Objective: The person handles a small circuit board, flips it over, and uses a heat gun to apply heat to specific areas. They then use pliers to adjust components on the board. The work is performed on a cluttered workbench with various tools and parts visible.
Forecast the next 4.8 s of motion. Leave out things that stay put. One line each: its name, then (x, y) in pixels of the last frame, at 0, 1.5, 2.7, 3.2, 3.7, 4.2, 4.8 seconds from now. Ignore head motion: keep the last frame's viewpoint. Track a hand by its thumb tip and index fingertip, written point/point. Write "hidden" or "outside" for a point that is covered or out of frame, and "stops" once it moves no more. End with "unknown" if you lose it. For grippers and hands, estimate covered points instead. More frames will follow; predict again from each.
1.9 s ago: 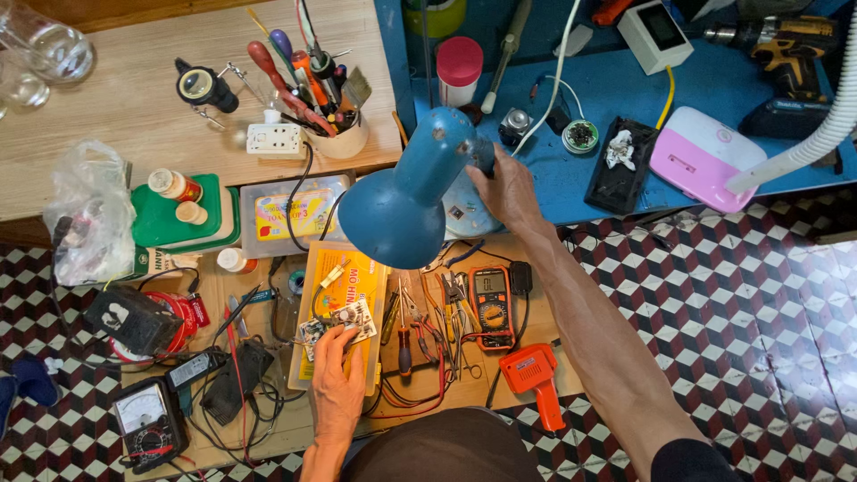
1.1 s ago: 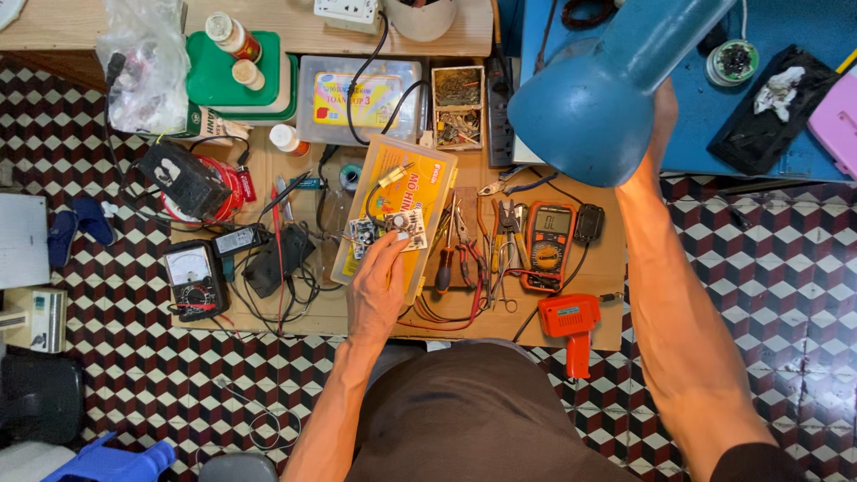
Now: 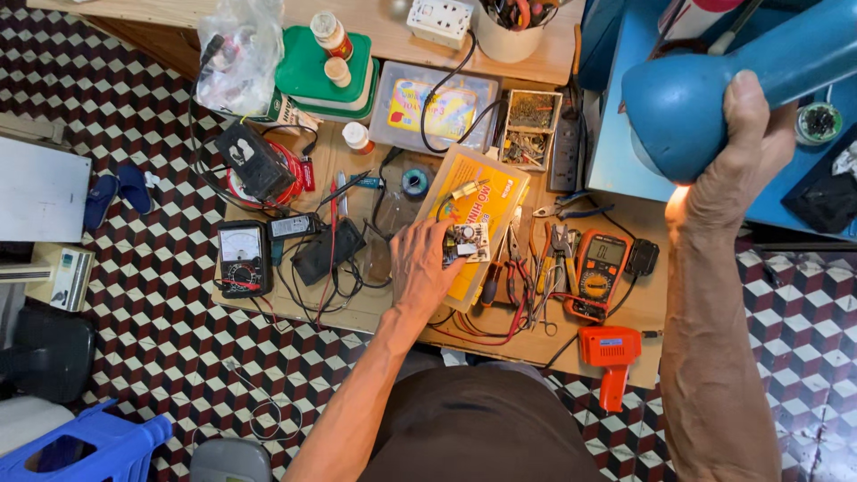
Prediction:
blue desk lamp: (696, 110) hidden hidden hidden hidden (677, 85) (677, 85)
small circuit board: (458, 244) (247, 206) (263, 198) (328, 212) (372, 210) (388, 214) (396, 214)
plastic box with yellow label: (471, 221) (455, 225) (487, 250) (431, 233) (429, 228) (444, 224) (445, 228)
left hand: (462, 262)/(447, 220) (241, 209)/(231, 193) (264, 212)/(247, 196) (338, 227)/(313, 199) (384, 229)/(359, 197) (400, 230)/(373, 199) (411, 233)/(386, 197)
right hand: (741, 96)/(748, 63) (487, 275)/(490, 257) (510, 302)/(512, 281) (449, 282)/(451, 265) (448, 276)/(457, 255) (468, 269)/(475, 251) (452, 257)/(480, 238)

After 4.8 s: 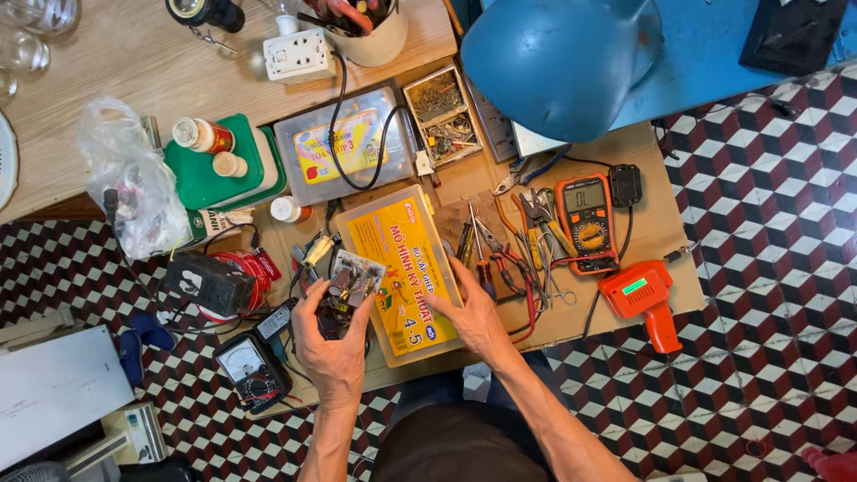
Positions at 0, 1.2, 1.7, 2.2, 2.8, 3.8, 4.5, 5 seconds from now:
small circuit board: (348, 291) (398, 264) stops
black plastic casing half: (318, 328) (318, 328) (318, 328) (318, 328) (318, 328) (327, 321) (330, 331) (286, 366)
red-handled pliers: (501, 258) (532, 255) (576, 271) (526, 217) stops
left hand: (371, 304)/(326, 285) (373, 342)/(346, 330) (370, 373)/(382, 371) (405, 405)/(403, 397) (411, 437)/(407, 428) (343, 353)/(298, 334) (342, 363)/(303, 345) (300, 390)/(249, 375)
right hand: (426, 298)/(447, 258) (529, 275)/(544, 257) (574, 273)/(570, 278) (485, 283)/(495, 255) (511, 246)/(517, 224) (392, 397)/(381, 372) (360, 389)/(357, 361) (354, 384)/(351, 361)

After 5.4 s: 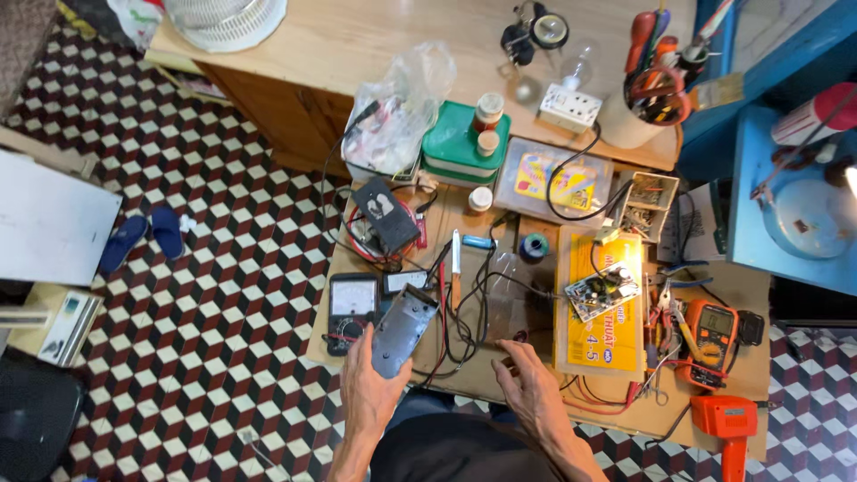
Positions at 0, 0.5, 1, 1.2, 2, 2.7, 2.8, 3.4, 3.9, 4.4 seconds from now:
small circuit board: (603, 291) (603, 291) (603, 291) (603, 291) (603, 291) (601, 283) (603, 283) (618, 319) (612, 319) (589, 240)
black plastic casing half: (402, 331) (432, 278) (517, 202) (527, 182) (537, 158) stops
left hand: (408, 359)/(367, 323) (440, 311)/(405, 274) (527, 231)/(489, 204) (542, 208)/(503, 184) (540, 198)/(532, 192) (592, 316)/(577, 265) (592, 313)/(578, 266) (609, 329)/(581, 332) (593, 295)/(596, 333) (563, 241)/(578, 267)
right hand: (496, 366)/(502, 343) (521, 362)/(528, 340) (666, 321)/(664, 309) (682, 293)/(680, 283) (646, 309)/(643, 304) (641, 317)/(642, 308) (641, 319)/(640, 310) (683, 317)/(646, 305) (684, 319)/(644, 308) (680, 332)/(654, 331)

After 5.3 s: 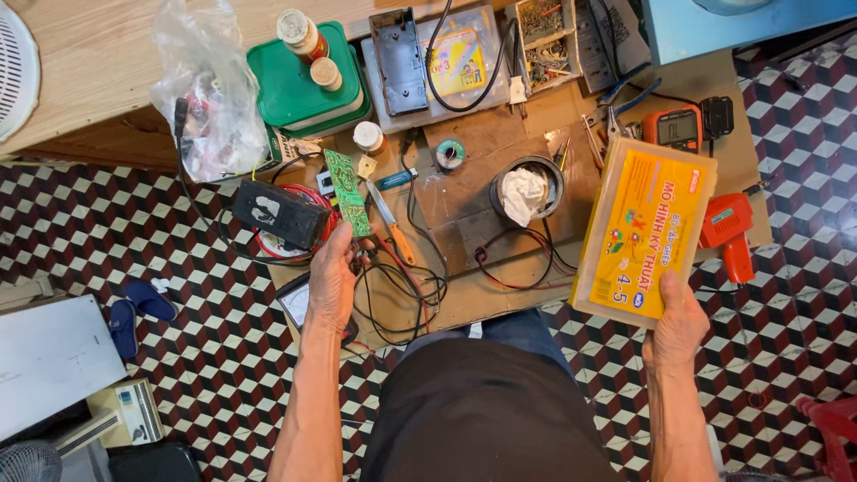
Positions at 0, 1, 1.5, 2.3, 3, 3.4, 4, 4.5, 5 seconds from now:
small circuit board: (347, 194) (430, 217) (452, 216) (444, 217) (435, 217) (435, 217) (442, 208) (480, 221) (554, 205)
plastic box with yellow label: (645, 233) (587, 207) (532, 195) (516, 185) stops
left hand: (344, 228)/(363, 223) (437, 255)/(409, 231) (442, 224)/(427, 203) (447, 141)/(439, 138) (454, 198)/(449, 191) (465, 236)/(457, 213) (445, 232)/(422, 201) (484, 257)/(445, 207) (551, 235)/(532, 185)
right hand: (668, 277)/(658, 264) (616, 254)/(600, 241) (576, 223)/(567, 214) (594, 198)/(602, 176) (493, 187)/(487, 178) (489, 228)/(490, 225) (589, 246)/(579, 249) (626, 195)/(611, 198) (588, 159)/(581, 165)

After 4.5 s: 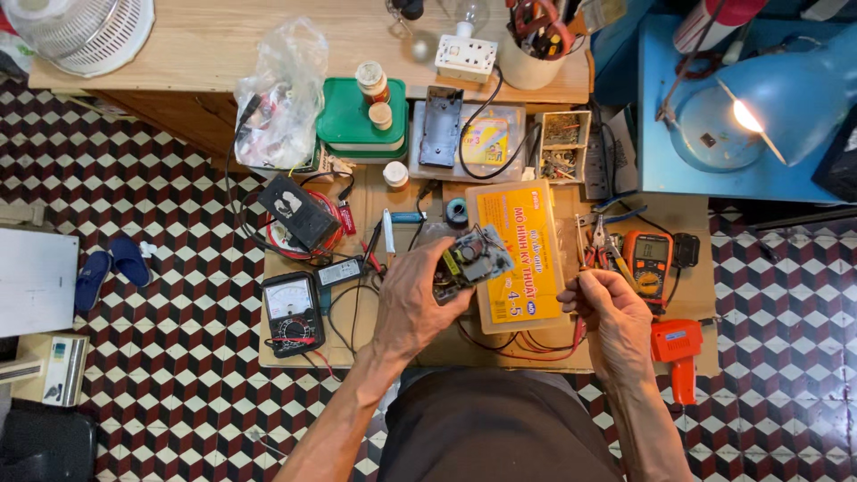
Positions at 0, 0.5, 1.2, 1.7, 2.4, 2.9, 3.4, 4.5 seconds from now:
small circuit board: (471, 261) (536, 275) (528, 274) (530, 264) (526, 264) (532, 257) (539, 253) (542, 253)
left hand: (467, 293)/(447, 240) (528, 300)/(521, 253) (522, 294)/(521, 254) (525, 286)/(531, 242) (518, 282)/(528, 237) (527, 277)/(535, 240) (540, 270)/(544, 232) (541, 274)/(542, 226)
right hand: (591, 275)/(580, 276) (571, 247)/(566, 251) (549, 225)/(552, 219) (571, 240)/(561, 243) (570, 267)/(565, 268) (574, 257)/(575, 254) (558, 249)/(552, 246) (568, 255)/(575, 248)

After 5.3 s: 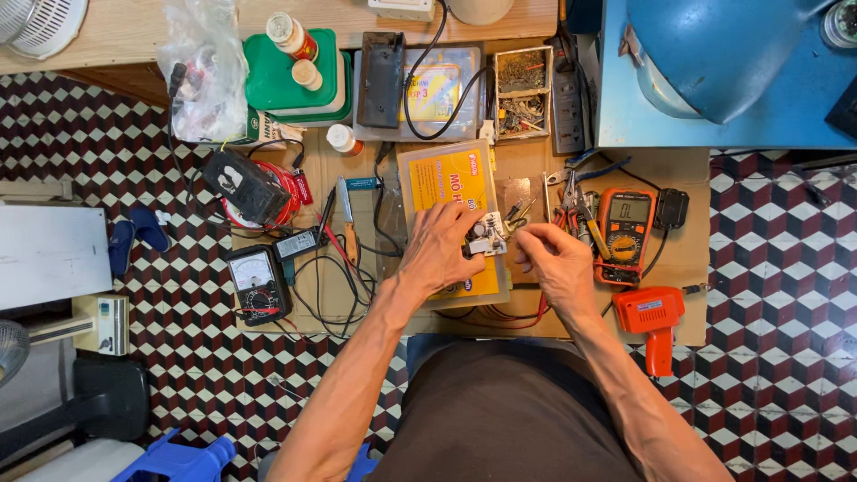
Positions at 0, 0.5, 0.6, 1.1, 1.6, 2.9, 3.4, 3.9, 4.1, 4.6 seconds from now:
small circuit board: (481, 237) (472, 235) (461, 234) (461, 234) (461, 234) (475, 232) (475, 232) (480, 233) (492, 232) (485, 245)
left hand: (476, 255)/(480, 210) (475, 244)/(472, 219) (488, 257)/(489, 239) (489, 260)/(495, 257) (486, 258)/(490, 253) (475, 255)/(467, 204) (476, 255)/(468, 206) (484, 254)/(469, 207) (495, 256)/(480, 207) (468, 243)/(485, 218)
right hand: (520, 237)/(515, 236) (523, 239)/(517, 220) (516, 251)/(516, 220) (513, 258)/(514, 218) (510, 258)/(504, 244) (502, 209)/(499, 206) (499, 214)/(500, 207) (503, 209)/(507, 212) (508, 209)/(515, 202) (515, 238)/(524, 217)

